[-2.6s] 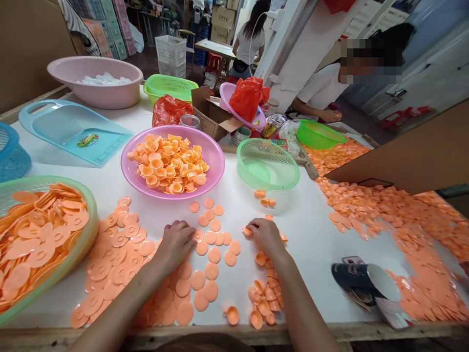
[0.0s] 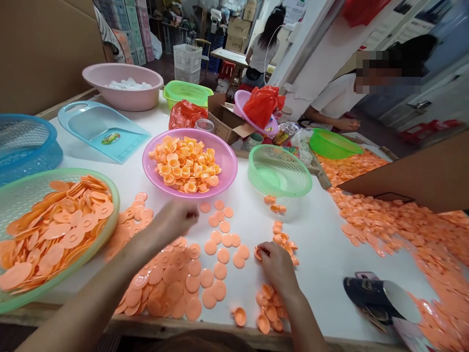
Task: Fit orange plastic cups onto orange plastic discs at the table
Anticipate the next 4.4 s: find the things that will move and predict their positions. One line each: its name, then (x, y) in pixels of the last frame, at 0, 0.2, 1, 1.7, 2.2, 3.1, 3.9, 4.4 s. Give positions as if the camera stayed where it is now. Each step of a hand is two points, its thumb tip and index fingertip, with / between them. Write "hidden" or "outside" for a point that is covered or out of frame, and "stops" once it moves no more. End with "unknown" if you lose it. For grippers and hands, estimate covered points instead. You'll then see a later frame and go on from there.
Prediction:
orange plastic cup: (259, 253) (237, 239) (204, 234) (217, 181) hidden hidden hidden hidden
orange plastic disc: (194, 250) (200, 243) (202, 232) (218, 182) hidden hidden hidden hidden
orange plastic cup: hidden hidden hidden hidden (265, 265) (247, 247) (199, 230) hidden
orange plastic disc: hidden hidden hidden (184, 228) (197, 239) (200, 234) (197, 230) hidden
left hand: (194, 213)/(197, 215) (194, 243)/(196, 245) (199, 231)/(201, 235) (183, 226)/(182, 225) (190, 236)/(190, 235) (194, 235)/(197, 231) (196, 230)/(198, 234) (200, 189)/(202, 189)
right hand: (261, 249)/(255, 251) (240, 238)/(237, 241) (208, 230)/(206, 235) (219, 181)/(216, 180) (263, 250)/(258, 245) (248, 243)/(240, 240) (203, 230)/(202, 234) (251, 244)/(244, 241)

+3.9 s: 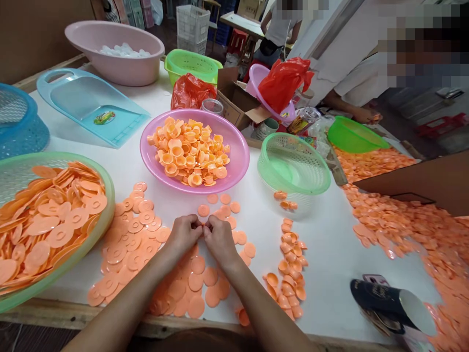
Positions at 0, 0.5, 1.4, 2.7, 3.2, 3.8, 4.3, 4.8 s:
orange plastic cup: hidden hidden hidden hidden hidden hidden (262, 270) (216, 236)
left hand: (200, 226)/(202, 230) (208, 185)/(210, 184) (202, 230)/(200, 231) (197, 226)/(202, 229) (202, 231)/(204, 235) (188, 234)/(193, 220) (198, 245)/(191, 210) (201, 260)/(200, 229)
right hand: (208, 226)/(207, 231) (261, 245)/(253, 241) (211, 228)/(209, 231) (210, 230)/(209, 236) (207, 228)/(206, 234) (273, 284)/(269, 284) (265, 264)/(258, 261) (220, 231)/(217, 234)

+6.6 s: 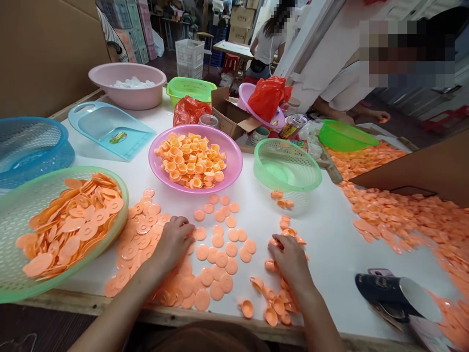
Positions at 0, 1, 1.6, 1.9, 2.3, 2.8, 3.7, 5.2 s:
orange plastic cup: (273, 243) (207, 232) (196, 227) (194, 230) hidden hidden hidden hidden
orange plastic cup: hidden hidden hidden hidden (219, 260) (197, 238) (188, 231) (202, 211)
orange plastic disc: hidden hidden hidden hidden (189, 251) (190, 236) (186, 231) (201, 212)
left hand: (188, 234)/(194, 231) (189, 239)/(192, 229) (192, 227)/(194, 231) (192, 229)/(193, 234) (191, 165)/(191, 160) (186, 240)/(190, 236) (188, 233)/(186, 234) (204, 215)/(203, 208)
right hand: (273, 243)/(271, 238) (208, 224)/(206, 225) (200, 226)/(198, 228) (203, 224)/(200, 228) (225, 246)/(226, 248) (200, 235)/(200, 238) (195, 232)/(193, 237) (223, 244)/(218, 240)

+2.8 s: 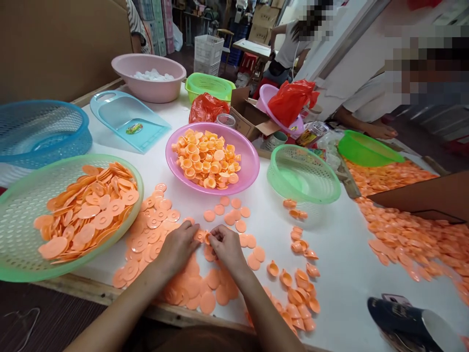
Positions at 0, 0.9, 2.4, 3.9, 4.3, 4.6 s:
orange plastic cup: (207, 239) (198, 230) (219, 212) hidden hidden hidden
orange plastic disc: (199, 236) (197, 230) (217, 213) hidden hidden hidden
orange plastic cup: hidden hidden hidden (221, 224) (208, 223) (207, 220)
left hand: (195, 239)/(200, 235) (198, 232)/(196, 233) (221, 217)/(219, 209) (205, 241)/(208, 227) (201, 225)/(206, 222) (207, 221)/(210, 222)
right hand: (211, 236)/(211, 239) (205, 232)/(203, 236) (237, 250)/(232, 245) (222, 223)/(219, 220) (215, 222)/(211, 223) (214, 222)/(212, 224)

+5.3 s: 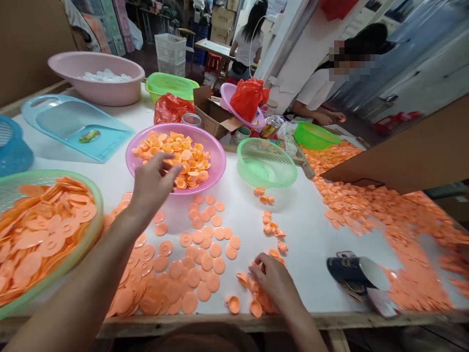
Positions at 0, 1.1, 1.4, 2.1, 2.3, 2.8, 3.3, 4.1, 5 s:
orange plastic cup: (254, 269) (181, 227) (180, 226) hidden hidden hidden hidden hidden hidden
orange plastic disc: (185, 240) (174, 225) (174, 224) hidden hidden hidden hidden hidden hidden
orange plastic cup: hidden hidden hidden (279, 239) (269, 231) (236, 223) (176, 236) (172, 233) hidden
orange plastic disc: hidden hidden hidden (160, 232) (180, 224) (175, 232) (173, 237) (170, 233) hidden
left hand: (180, 175)/(176, 167) (177, 229)/(182, 224) (179, 230)/(184, 228) (165, 230)/(162, 231) (174, 226)/(177, 227) (172, 235)/(177, 232) (173, 239)/(175, 238) (173, 232)/(171, 239) (153, 239)/(161, 231)
right hand: (257, 264)/(258, 268) (187, 228)/(184, 231) (184, 228)/(181, 232) (282, 234)/(278, 235) (270, 227)/(270, 229) (236, 223)/(236, 226) (184, 235)/(183, 233) (178, 233)/(175, 237) (265, 229)/(262, 221)

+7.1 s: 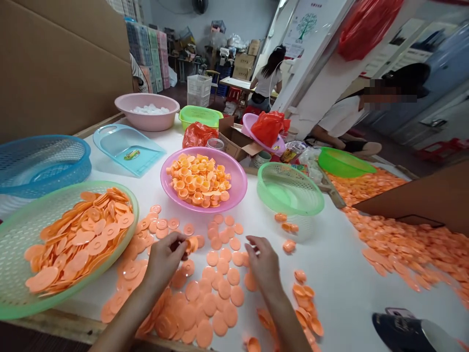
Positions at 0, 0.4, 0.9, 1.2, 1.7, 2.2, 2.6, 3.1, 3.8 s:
orange plastic cup: (263, 263) (267, 265) (206, 248) (195, 257) (191, 254) (208, 229) hidden hidden hidden
orange plastic disc: hidden (190, 267) (194, 258) (191, 259) (188, 253) (206, 228) hidden hidden hidden
orange plastic cup: hidden hidden hidden hidden hidden hidden hidden (270, 310) (196, 239)
left hand: (187, 241)/(190, 244) (201, 215)/(207, 211) (190, 252)/(191, 248) (193, 258)/(193, 259) (193, 250)/(193, 261) (175, 245)/(178, 245) (183, 265)/(187, 264) (193, 271)/(192, 245) (184, 262)/(187, 247)
right hand: (247, 245)/(243, 239) (264, 262)/(262, 257) (207, 247)/(203, 246) (201, 256)/(199, 258) (198, 256)/(196, 257) (212, 229)/(211, 233) (247, 253)/(244, 256) (270, 309)/(271, 315) (197, 236)/(195, 239)

